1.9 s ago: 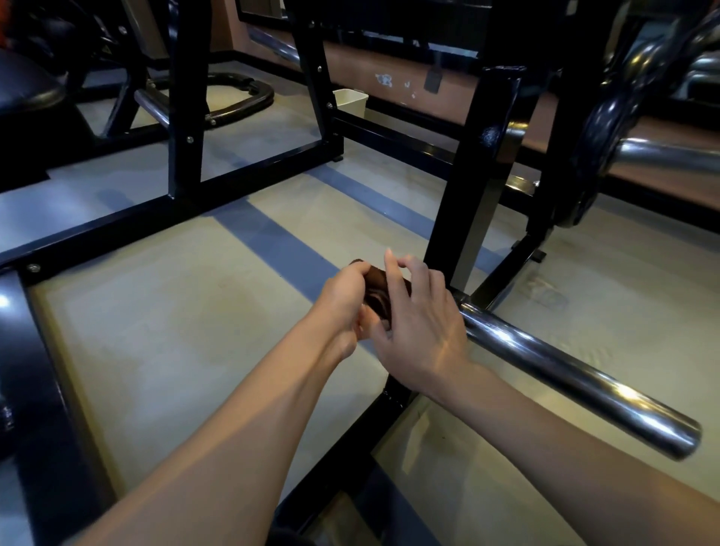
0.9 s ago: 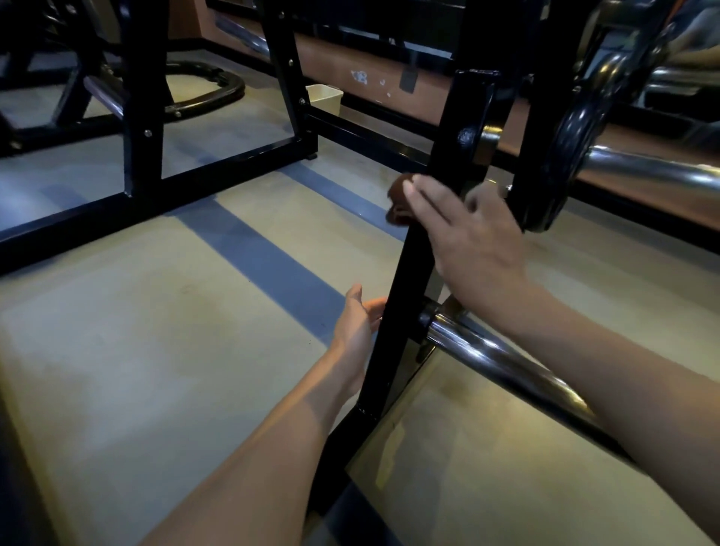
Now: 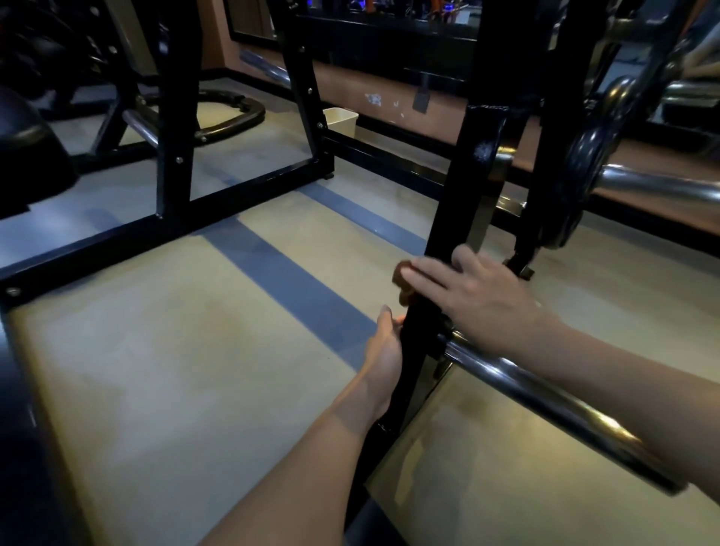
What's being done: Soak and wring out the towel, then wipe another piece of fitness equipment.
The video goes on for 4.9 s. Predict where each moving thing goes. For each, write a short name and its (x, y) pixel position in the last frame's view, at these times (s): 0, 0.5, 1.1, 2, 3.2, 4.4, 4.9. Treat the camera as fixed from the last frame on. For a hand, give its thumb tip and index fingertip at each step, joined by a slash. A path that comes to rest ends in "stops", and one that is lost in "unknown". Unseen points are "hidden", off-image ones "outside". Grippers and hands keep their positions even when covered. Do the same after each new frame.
brown towel: (406, 280) (414, 255) (409, 249) (386, 380) (307, 521) outside outside
left hand: (390, 316)/(422, 333) (386, 313)/(412, 324) (384, 318)/(411, 324) (372, 389)/(374, 405) outside/(289, 529) outside outside
right hand: (448, 290)/(412, 262) (455, 264)/(424, 241) (439, 263)/(413, 231) (414, 395)/(392, 366) (323, 532)/(310, 501) outside outside

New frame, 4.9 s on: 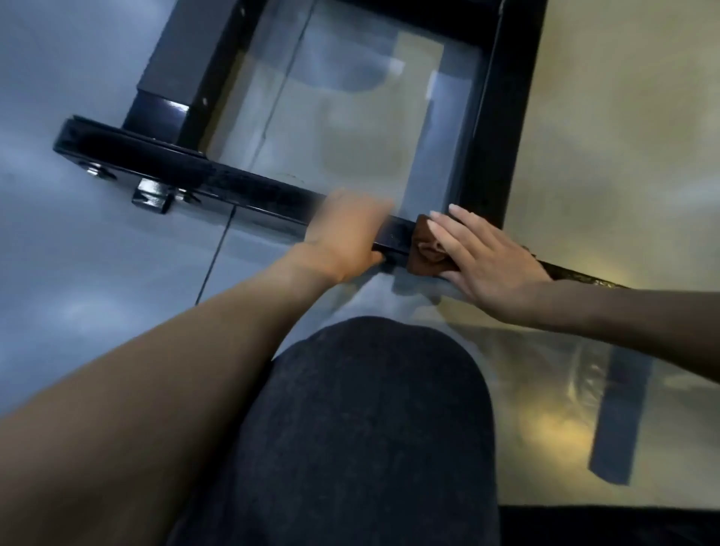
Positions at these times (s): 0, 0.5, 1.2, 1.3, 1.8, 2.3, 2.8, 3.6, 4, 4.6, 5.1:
brown towel: (428, 248) (243, 192) (69, 142) (65, 142) (398, 217) (590, 257) outside outside hidden hidden hidden
left hand: (389, 253)/(387, 201) (161, 181)/(150, 164) (21, 167)/(56, 175) (2, 172)/(36, 173) (279, 228)/(272, 154) (497, 271)/(490, 212) (593, 311)/(600, 287) outside unknown
right hand: (444, 269)/(439, 217) (266, 214)/(257, 166) (98, 161)/(75, 111) (96, 161)/(74, 111) (412, 239)/(421, 200) (598, 281)/(623, 258) outside outside unknown

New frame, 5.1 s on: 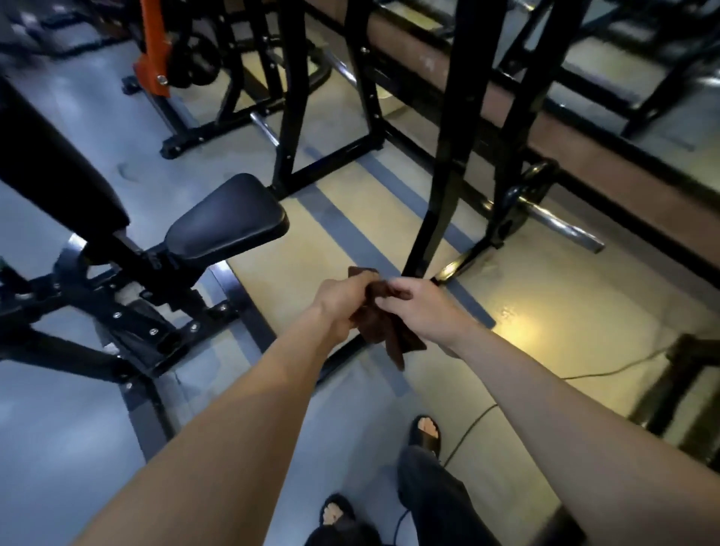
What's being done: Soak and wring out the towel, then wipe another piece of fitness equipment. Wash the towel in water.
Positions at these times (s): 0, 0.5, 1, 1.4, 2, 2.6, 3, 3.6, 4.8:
brown towel: (382, 319) (533, 322) (646, 282) (688, 228) (692, 105) (646, 63) (660, 26) (685, 41) outside
left hand: (376, 276)/(377, 289) (536, 297)/(542, 303) (648, 262)/(651, 274) (685, 203)/(680, 216) (670, 77)/(662, 92) (616, 47)/(621, 49) (628, 17)/(628, 15) (647, 54)/(639, 57) outside
right hand: (378, 297)/(371, 297) (550, 292)/(536, 288) (672, 266)/(652, 267) (716, 202)/(696, 204) outside/(706, 83) (667, 35)/(664, 39) outside (703, 3)/(696, 13) outside

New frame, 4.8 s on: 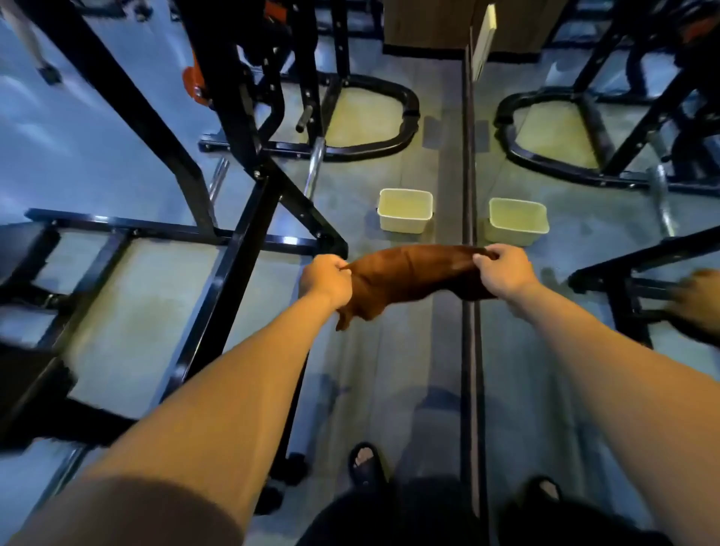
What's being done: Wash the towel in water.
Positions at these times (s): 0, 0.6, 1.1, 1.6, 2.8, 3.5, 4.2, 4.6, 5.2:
brown towel: (411, 274) (427, 166) (420, 159) (406, 184) (403, 200) (403, 216) (406, 204) (404, 213) (405, 200)
left hand: (346, 266)/(352, 268) (387, 160)/(388, 163) (392, 160)/(394, 162) (387, 186)/(390, 184) (394, 192)/(392, 194) (391, 212)/(394, 213) (393, 193)/(395, 196) (394, 217)/(396, 218) (390, 190)/(391, 194)
right hand: (475, 255)/(472, 259) (467, 163)/(463, 167) (445, 171)/(444, 169) (425, 186)/(419, 182) (414, 188)/(413, 194) (414, 212)/(412, 214) (420, 197)/(419, 201) (414, 216)/(412, 218) (421, 190)/(418, 192)

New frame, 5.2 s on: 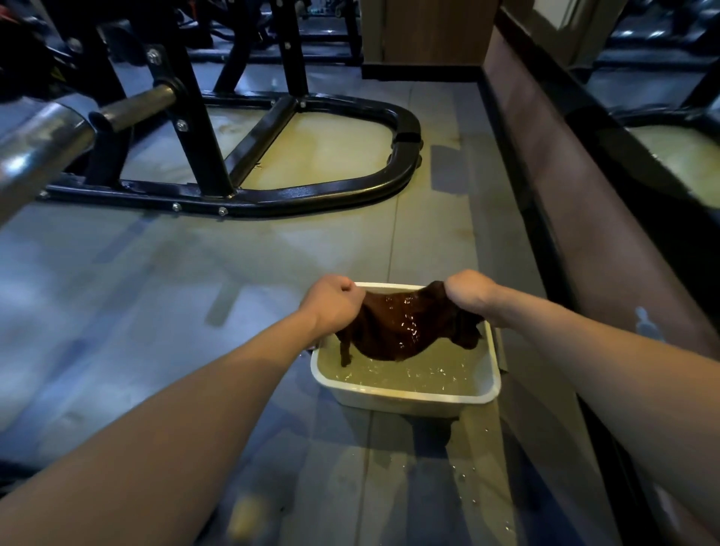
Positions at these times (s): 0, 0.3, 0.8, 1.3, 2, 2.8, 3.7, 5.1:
brown towel: (403, 322) (400, 346) (402, 339) (402, 349) (404, 342) (400, 359) (382, 337) (387, 316)
left hand: (355, 291)/(355, 307) (361, 356)/(370, 358) (368, 310)/(371, 327) (367, 325)/(369, 339) (377, 306)/(375, 319) (369, 349)/(366, 359) (382, 321)/(394, 310) (383, 348)/(382, 305)
right hand: (452, 290)/(444, 297) (436, 346)/(434, 348) (436, 300)/(439, 319) (437, 316)/(442, 330) (444, 297)/(444, 317) (428, 339)/(431, 345) (407, 333)/(385, 282) (398, 338)/(393, 300)

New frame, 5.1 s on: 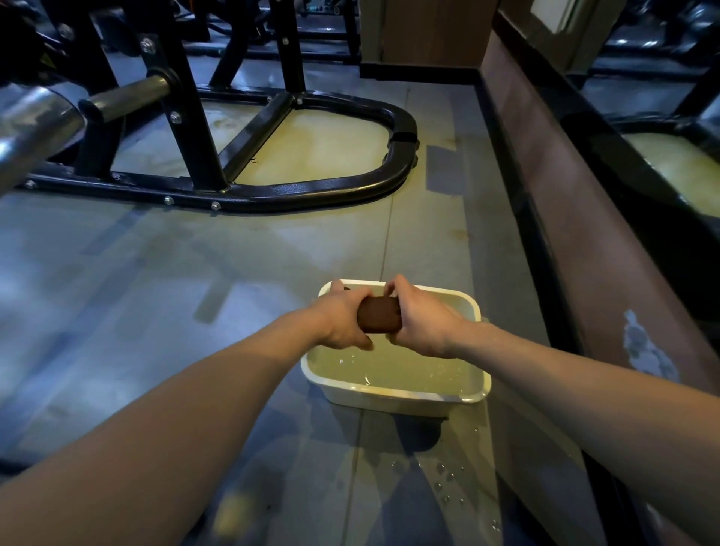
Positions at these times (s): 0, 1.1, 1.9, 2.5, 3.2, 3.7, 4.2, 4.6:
brown towel: (379, 314) (379, 321) (393, 314) (392, 317) (381, 308) (395, 316) (397, 316) (377, 293)
left hand: (375, 346)/(375, 303) (393, 310)/(389, 325) (393, 316)/(385, 318) (390, 335)/(388, 313) (392, 304)/(386, 311) (385, 328)/(387, 312) (391, 325)/(405, 297) (393, 289)/(392, 309)
right hand: (390, 336)/(385, 298) (386, 336)/(385, 285) (392, 333)/(391, 275) (396, 334)/(395, 322) (384, 337)/(378, 275) (393, 328)/(401, 332) (389, 341)/(396, 337) (394, 325)/(387, 263)

